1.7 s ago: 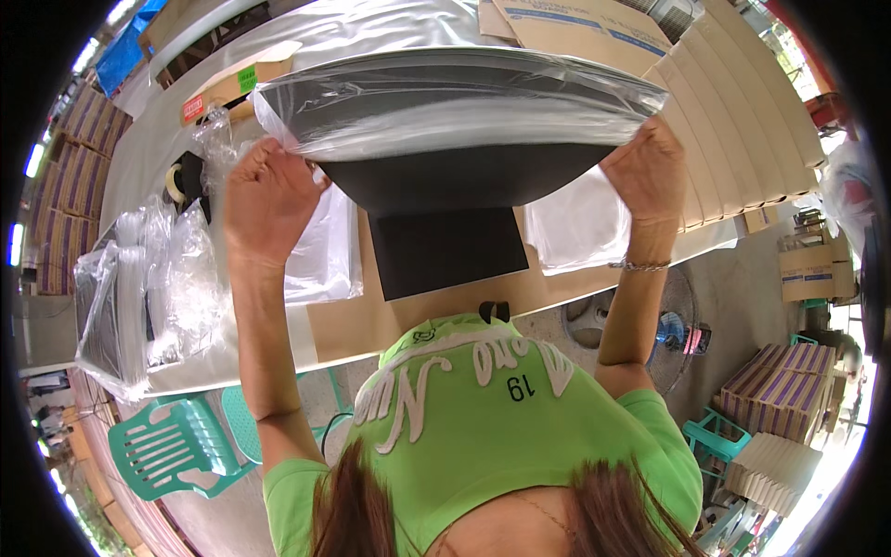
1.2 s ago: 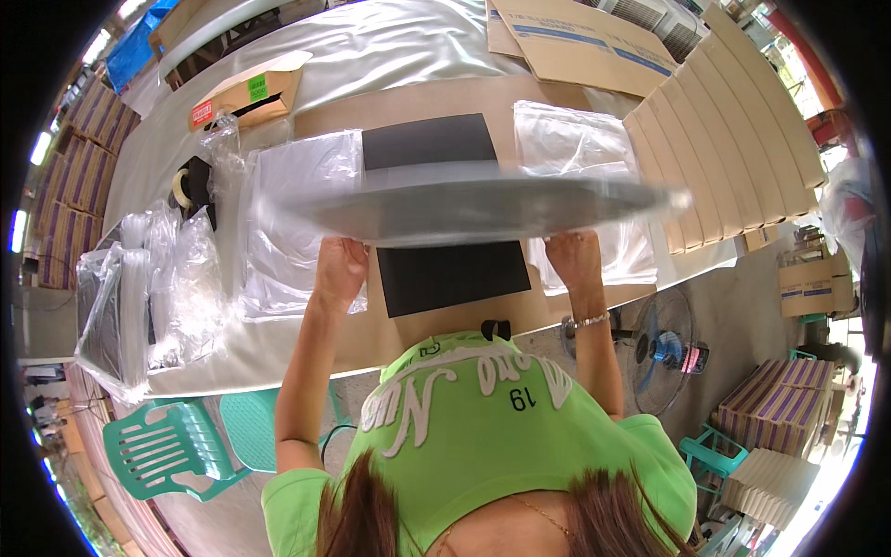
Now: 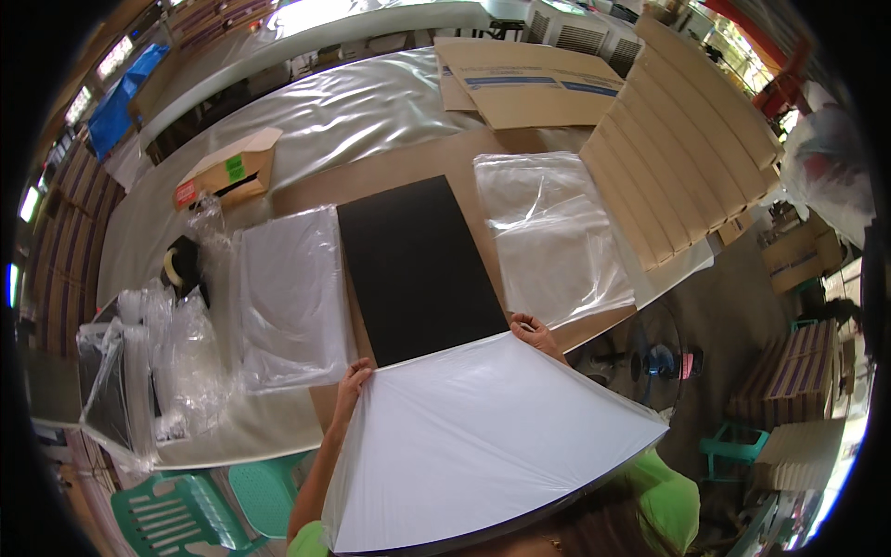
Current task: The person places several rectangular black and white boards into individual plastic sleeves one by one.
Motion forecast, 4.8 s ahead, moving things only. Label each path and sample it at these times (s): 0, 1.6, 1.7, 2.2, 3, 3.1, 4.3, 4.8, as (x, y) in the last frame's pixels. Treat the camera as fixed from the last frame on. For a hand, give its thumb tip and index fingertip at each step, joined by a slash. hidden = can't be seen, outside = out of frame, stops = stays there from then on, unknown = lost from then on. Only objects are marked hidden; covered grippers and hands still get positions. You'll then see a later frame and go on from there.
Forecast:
black and white board: (466, 432) (284, 301) (294, 306) stops
clear plastic sleeve: (466, 429) (283, 300) (294, 305) (302, 304) stops
clear plastic sleeve: (553, 237) (553, 237) (553, 237) (553, 237) (550, 250) (552, 246) (487, 251) (490, 255)
left hand: (367, 368)/(367, 360) (246, 355)/(240, 334) (252, 354)/(246, 334) (261, 346)/(240, 335) (497, 289)/(499, 255) (505, 296)/(508, 265) (464, 263)/(441, 240) (451, 268)/(453, 266)
right hand: (517, 321)/(516, 316) (492, 318)/(485, 316) (494, 312)/(489, 309) (540, 282)/(545, 273) (514, 253)/(523, 241) (517, 251)/(526, 241) (585, 215)/(565, 203) (584, 217)/(566, 203)

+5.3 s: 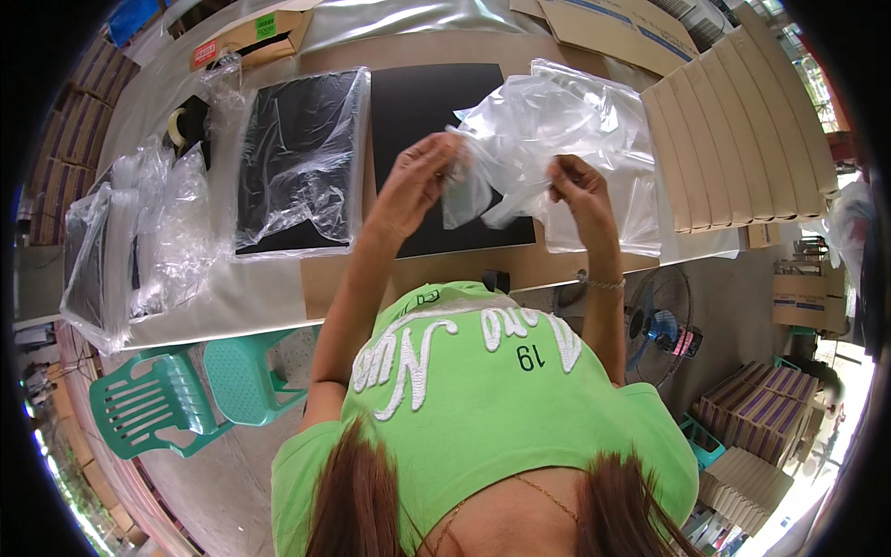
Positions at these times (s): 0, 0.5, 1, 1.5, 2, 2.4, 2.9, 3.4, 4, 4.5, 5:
clear plastic sleeve: (494, 153) (343, 161) (367, 183) (390, 202) (446, 200) (469, 211) (550, 214) (547, 217) (425, 221) (495, 202) (424, 188)
clear plastic sleeve: (564, 125) (594, 155) (608, 160) (606, 148) stops
left hand: (447, 141)/(459, 145) (204, 145)/(214, 135) (349, 95)/(360, 91) (471, 163)/(473, 163) (449, 167)/(450, 175) (486, 184)/(479, 154) (422, 175)/(449, 190) (448, 249)/(467, 235) (333, 163)/(378, 148) (400, 164)/(437, 167) (308, 139)/(338, 115)
right hand: (552, 168)/(549, 170) (677, 173)/(679, 173) (541, 165)/(537, 141) (494, 173)/(487, 129) (537, 201)/(534, 195) (541, 159)/(538, 164) (650, 195)/(627, 187) (642, 181)/(615, 174) (507, 235)/(475, 232) (621, 201)/(588, 168) (512, 215)/(470, 240)

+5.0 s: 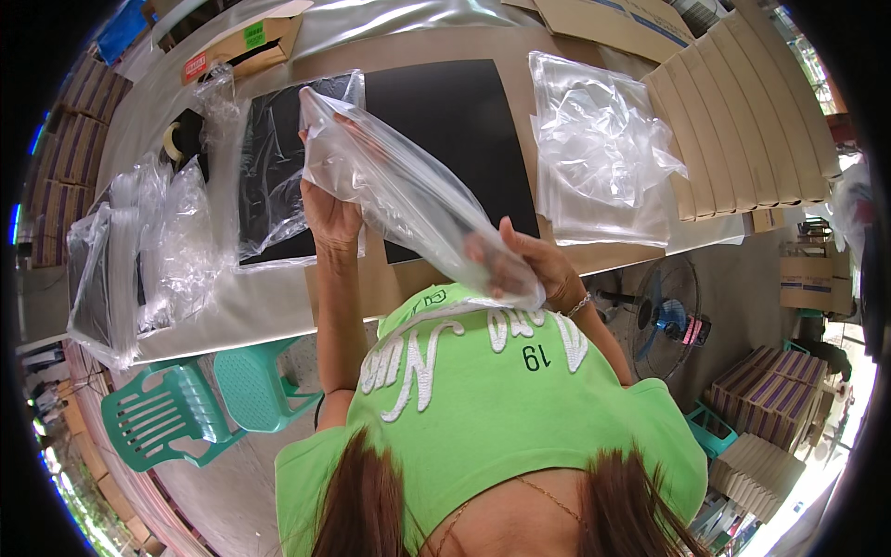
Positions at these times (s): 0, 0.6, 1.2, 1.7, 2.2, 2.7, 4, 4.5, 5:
black and white board: (450, 143) (450, 143) (450, 143) (450, 143) (452, 166) (454, 235) (467, 346) (469, 375) (481, 376)
clear plastic sleeve: (418, 198) (489, 184) (456, 245) (470, 271) (468, 239) (464, 307) (468, 339) (470, 376) (481, 376)
left hand: (300, 152)/(327, 127) (336, 176)/(404, 167) (366, 256)/(379, 235) (379, 308)/(385, 245) (327, 254)/(324, 221) (207, 292)/(198, 259) (256, 339)/(276, 290) (346, 332)/(353, 294) (356, 286)/(359, 276)
right hand: (511, 215)/(471, 242) (650, 173)/(625, 168) (545, 230)/(547, 218) (548, 254)/(545, 215) (624, 209)/(622, 181) (740, 234)/(750, 218) (691, 316)/(686, 283) (611, 304)/(598, 267) (572, 286)/(555, 258)

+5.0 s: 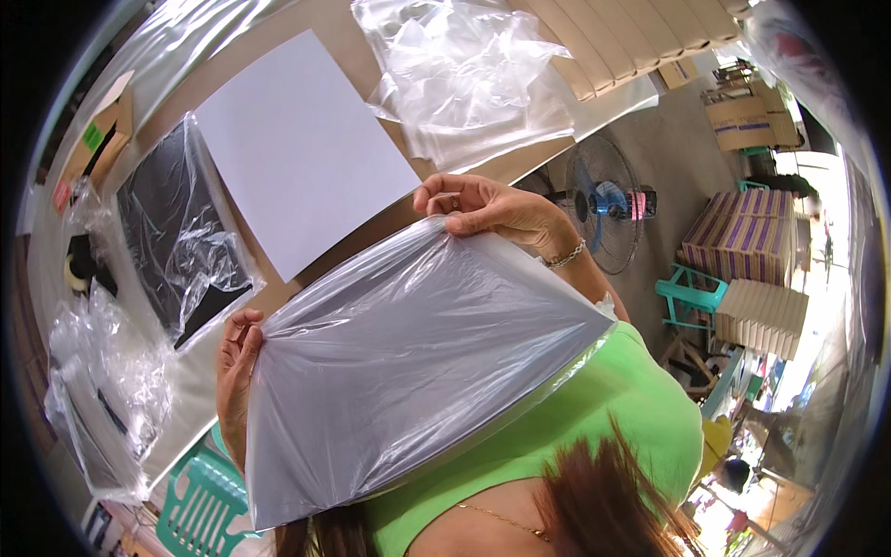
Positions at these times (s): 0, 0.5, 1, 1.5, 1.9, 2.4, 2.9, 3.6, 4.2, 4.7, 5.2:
black and white board: (411, 359) (403, 363) (413, 369) (428, 366) (430, 355) (224, 186) (193, 229) (181, 235) stops
clear plastic sleeve: (411, 359) (403, 363) (414, 369) (429, 366) (431, 354) (224, 186) (193, 229) (181, 235) stops
clear plastic sleeve: (462, 63) (462, 63) (462, 63) (462, 63) (462, 63) (462, 63) (462, 63) (462, 63) (461, 67) (432, 78) (385, 147)
left hand: (255, 329)/(257, 315) (278, 313)/(274, 303) (269, 290)/(280, 293) (283, 283)/(278, 283) (305, 311)/(297, 293) (195, 289)/(191, 276) (168, 316)/(159, 311) (169, 249)/(145, 245) (293, 175)/(272, 152) (339, 144)/(269, 73) (229, 214)/(251, 187)
right hand: (453, 230)/(425, 207) (429, 218)/(416, 206) (444, 209)/(431, 195) (437, 214)/(422, 197) (429, 236)/(416, 226) (388, 208)/(383, 205) (443, 154)/(437, 150) (429, 107)/(436, 94) (455, 71)/(461, 60) (431, 38)/(417, 43) outside

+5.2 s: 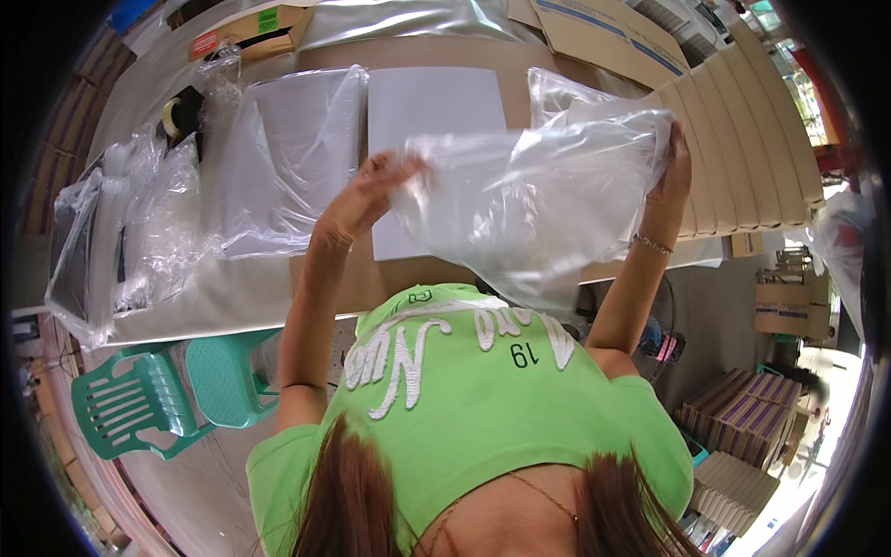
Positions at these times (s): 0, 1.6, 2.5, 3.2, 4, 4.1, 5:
clear plastic sleeve: (529, 202) (574, 212) (517, 202) (511, 181) (492, 180) (459, 174) (454, 211)
left hand: (406, 170)/(427, 164) (469, 188)/(481, 196) (479, 217)/(487, 197) (495, 180)/(493, 153) (360, 147)/(406, 152) (329, 128)/(367, 121) (342, 212)/(345, 190)
right hand: (675, 127)/(661, 114) (690, 211)/(686, 197) (509, 220)/(499, 211) (557, 136)/(548, 132) (608, 179)/(576, 158) (575, 178)/(527, 171) (571, 234)/(547, 205)

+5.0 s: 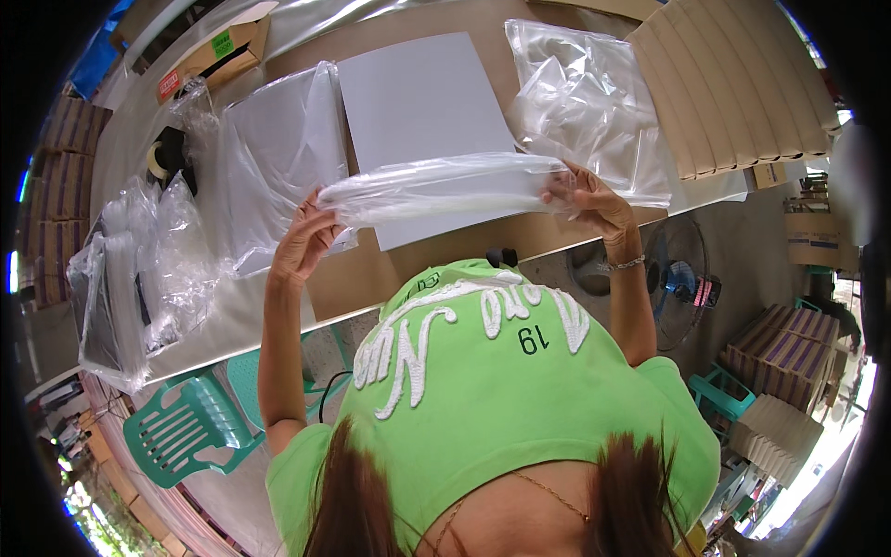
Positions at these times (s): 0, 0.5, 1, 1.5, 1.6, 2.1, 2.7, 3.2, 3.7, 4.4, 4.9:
black and white board: (426, 128) (426, 128) (437, 139) (436, 152) (419, 172) (434, 264) (435, 314) (458, 344) (487, 338) (486, 332) (488, 329)
clear plastic sleeve: (445, 189) (460, 248) (462, 233) (441, 249) (435, 282) (458, 307) (447, 291) (476, 347) (494, 339) stops
left hand: (334, 215)/(333, 191) (369, 285)/(377, 227) (349, 278)/(360, 229) (183, 282)/(164, 224) (170, 323)/(148, 248) (246, 357)/(242, 314) (253, 334)/(298, 245) (363, 300)/(375, 261) (362, 262)/(364, 250) (361, 253)/(367, 253) (367, 263)/(362, 253)
right hand: (577, 191)/(547, 163) (545, 219)/(539, 185) (572, 206)/(553, 171) (737, 185)/(753, 142) (754, 195)/(769, 150) (701, 219)/(692, 180) (668, 242)/(642, 193) (575, 240)/(553, 208) (547, 231)/(540, 212) stops

